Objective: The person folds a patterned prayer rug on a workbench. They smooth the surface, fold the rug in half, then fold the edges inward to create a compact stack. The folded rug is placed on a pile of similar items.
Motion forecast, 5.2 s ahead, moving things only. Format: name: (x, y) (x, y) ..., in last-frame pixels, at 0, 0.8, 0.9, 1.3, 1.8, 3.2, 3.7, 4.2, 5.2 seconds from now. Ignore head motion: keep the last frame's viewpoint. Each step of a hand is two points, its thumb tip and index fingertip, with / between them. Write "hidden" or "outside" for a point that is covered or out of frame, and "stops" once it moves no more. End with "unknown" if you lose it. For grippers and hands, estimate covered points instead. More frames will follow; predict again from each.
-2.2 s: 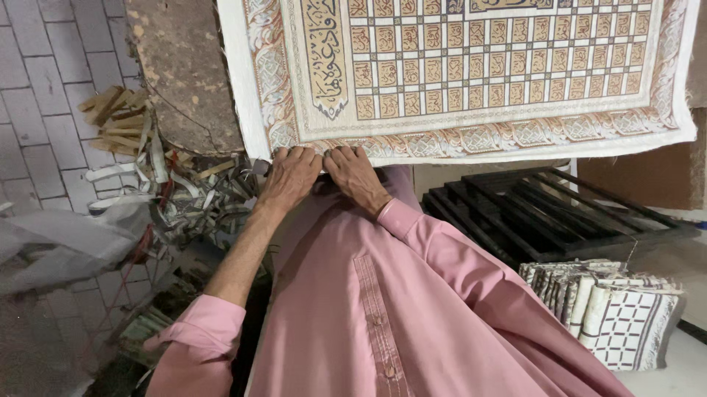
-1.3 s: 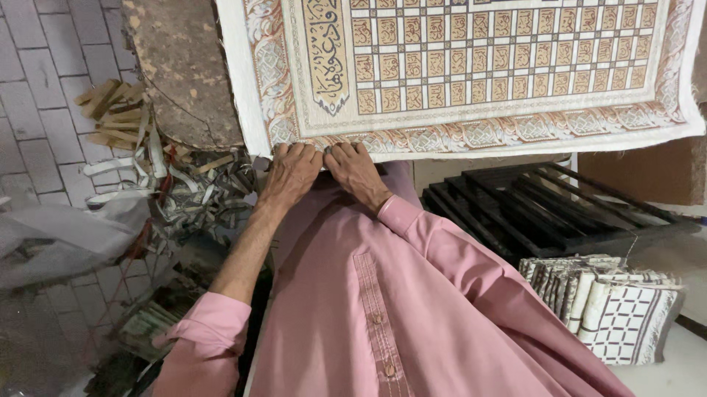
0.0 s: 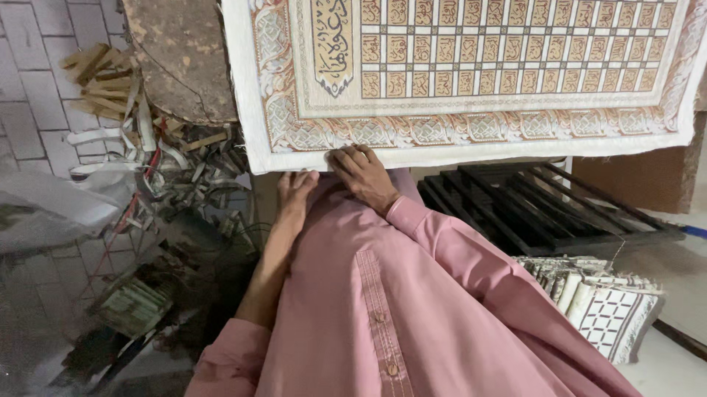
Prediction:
cream calligraphy-patterned prayer rug: (464, 73) (461, 72) (460, 72) (460, 74) (464, 71) (470, 58) (463, 73) (461, 72) (463, 66)
left hand: (314, 169)/(303, 160) (308, 152)/(294, 138) (308, 152)/(297, 139) (312, 191)/(297, 191) (308, 166)/(310, 150) (309, 145)/(310, 146) (306, 169)/(293, 167) (302, 148)/(294, 136) (285, 149)/(273, 137)
right hand: (337, 181)/(329, 154) (342, 170)/(334, 176) (338, 163)/(328, 174) (335, 186)/(333, 156) (336, 166)/(329, 145) (328, 149)/(328, 142) (341, 173)/(329, 152) (343, 172)/(330, 150) (346, 165)/(321, 143)

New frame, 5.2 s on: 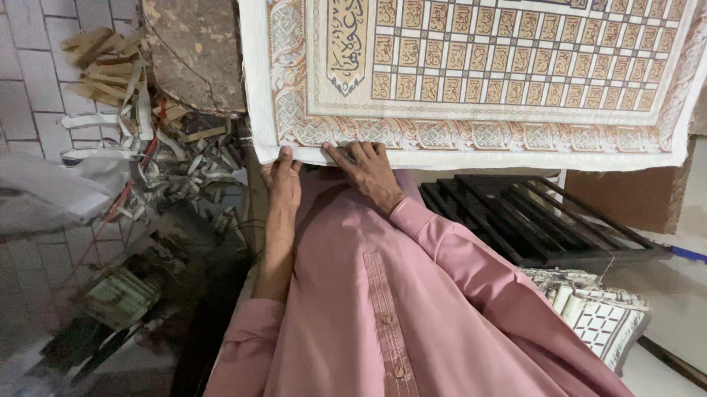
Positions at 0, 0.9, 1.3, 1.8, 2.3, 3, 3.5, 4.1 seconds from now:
left hand: (289, 146)/(277, 133) (285, 142)/(274, 143) (283, 141)/(278, 142) (281, 141)/(266, 143) (282, 143)/(265, 141) (294, 147)/(282, 132) (307, 146)/(293, 130) (285, 145)/(277, 130)
right hand: (348, 166)/(326, 141) (310, 163)/(299, 143) (309, 159)/(295, 139) (308, 157)/(294, 138) (308, 159)/(295, 140) (327, 175)/(312, 154) (350, 171)/(337, 148) (352, 170)/(337, 146)

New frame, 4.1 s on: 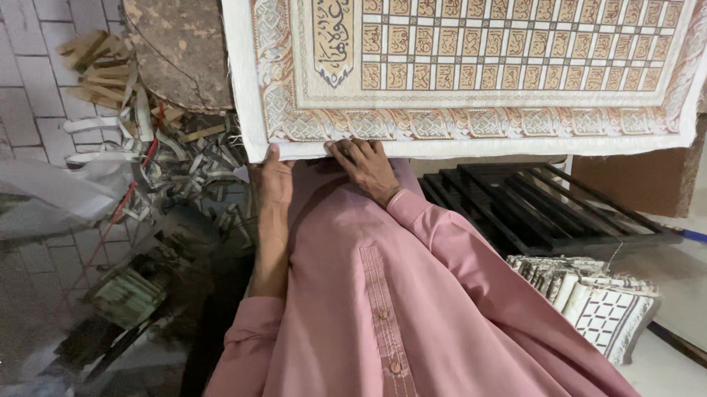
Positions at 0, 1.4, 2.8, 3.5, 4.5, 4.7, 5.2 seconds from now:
cream calligraphy-patterned prayer rug: (464, 68) (467, 59) (462, 65) (461, 73) (458, 82) (458, 80) (447, 87)
left hand: (279, 141)/(271, 126) (280, 140)/(282, 135) (284, 137)/(271, 121) (312, 138)/(295, 120) (298, 141)/(281, 122) (321, 146)/(305, 125) (357, 143)/(345, 120)
right hand: (348, 163)/(331, 140) (303, 142)/(303, 135) (325, 166)/(306, 145) (382, 147)/(383, 142) (361, 144)/(362, 138) (360, 142)/(364, 134) (372, 141)/(379, 128)

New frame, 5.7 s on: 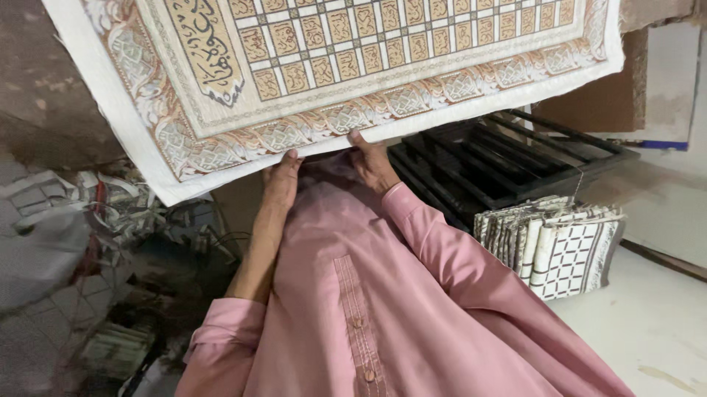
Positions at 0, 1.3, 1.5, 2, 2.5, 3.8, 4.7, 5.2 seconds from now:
cream calligraphy-patterned prayer rug: (337, 68) (339, 60) (335, 57) (339, 62) (350, 62) (345, 40) (346, 56) (346, 51)
left hand: (296, 141)/(277, 121) (357, 122)/(337, 103) (355, 122)/(334, 102) (389, 116)/(374, 104) (393, 156)/(378, 152) (382, 121)/(380, 122) (380, 133)/(363, 125) (375, 121)/(361, 109)
right hand: (344, 123)/(349, 110) (355, 126)/(353, 108) (386, 111)/(389, 99) (383, 115)/(385, 98) (409, 132)/(402, 111) (397, 120)/(390, 106) (408, 135)/(394, 119) (406, 136)/(391, 120)

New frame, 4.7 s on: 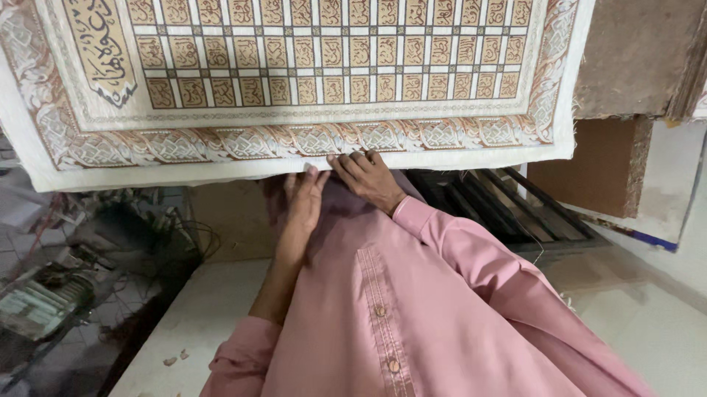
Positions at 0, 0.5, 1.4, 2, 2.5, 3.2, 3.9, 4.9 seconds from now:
cream calligraphy-patterned prayer rug: (293, 82) (292, 77) (304, 77) (306, 80) (308, 76) (302, 61) (304, 59) (309, 74)
left hand: (317, 164)/(304, 152) (311, 152)/(302, 136) (373, 152)/(360, 131) (374, 150)/(365, 140) (380, 168)/(381, 150) (374, 154)/(373, 153) (376, 154)/(374, 155) (382, 151)/(369, 129)
right hand: (347, 172)/(331, 154) (345, 173)/(329, 154) (389, 172)/(379, 153) (393, 165)/(390, 148) (392, 164)/(390, 149) (389, 156)/(386, 141) (387, 156)/(384, 143) (397, 170)/(390, 151)

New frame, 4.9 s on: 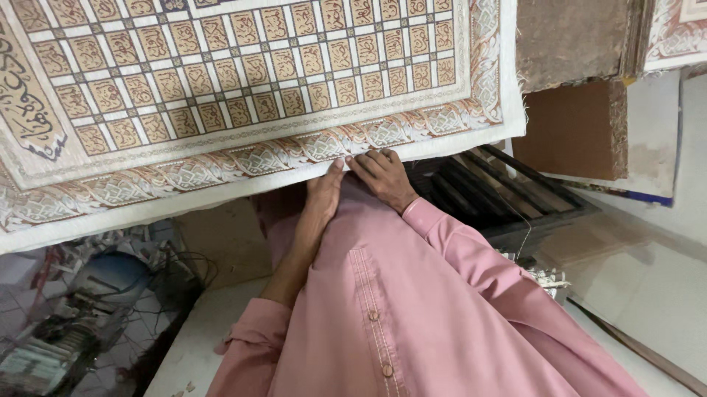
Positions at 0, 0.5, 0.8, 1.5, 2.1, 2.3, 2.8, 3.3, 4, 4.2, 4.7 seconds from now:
cream calligraphy-patterned prayer rug: (252, 93) (256, 88) (260, 93) (261, 78) (274, 80) (267, 83) (262, 79) (266, 86) (283, 91) (280, 89) (292, 90)
left hand: (340, 156)/(325, 137) (342, 156)/(328, 137) (342, 156)/(331, 138) (389, 194)/(386, 181) (387, 163)/(384, 150) (382, 158)/(381, 146) (380, 149)/(376, 152) (380, 153)/(377, 156) (385, 144)/(370, 129) (386, 142)/(368, 125) (401, 147)/(394, 134)
right hand: (359, 173)/(348, 155) (387, 148)/(388, 142) (381, 144)/(382, 131) (393, 168)/(413, 165) (394, 158)/(386, 142) (391, 153)/(383, 141) (391, 148)/(386, 142) (396, 151)/(389, 141) (410, 164)/(399, 148) (429, 148)/(443, 139) (436, 132)/(440, 118)

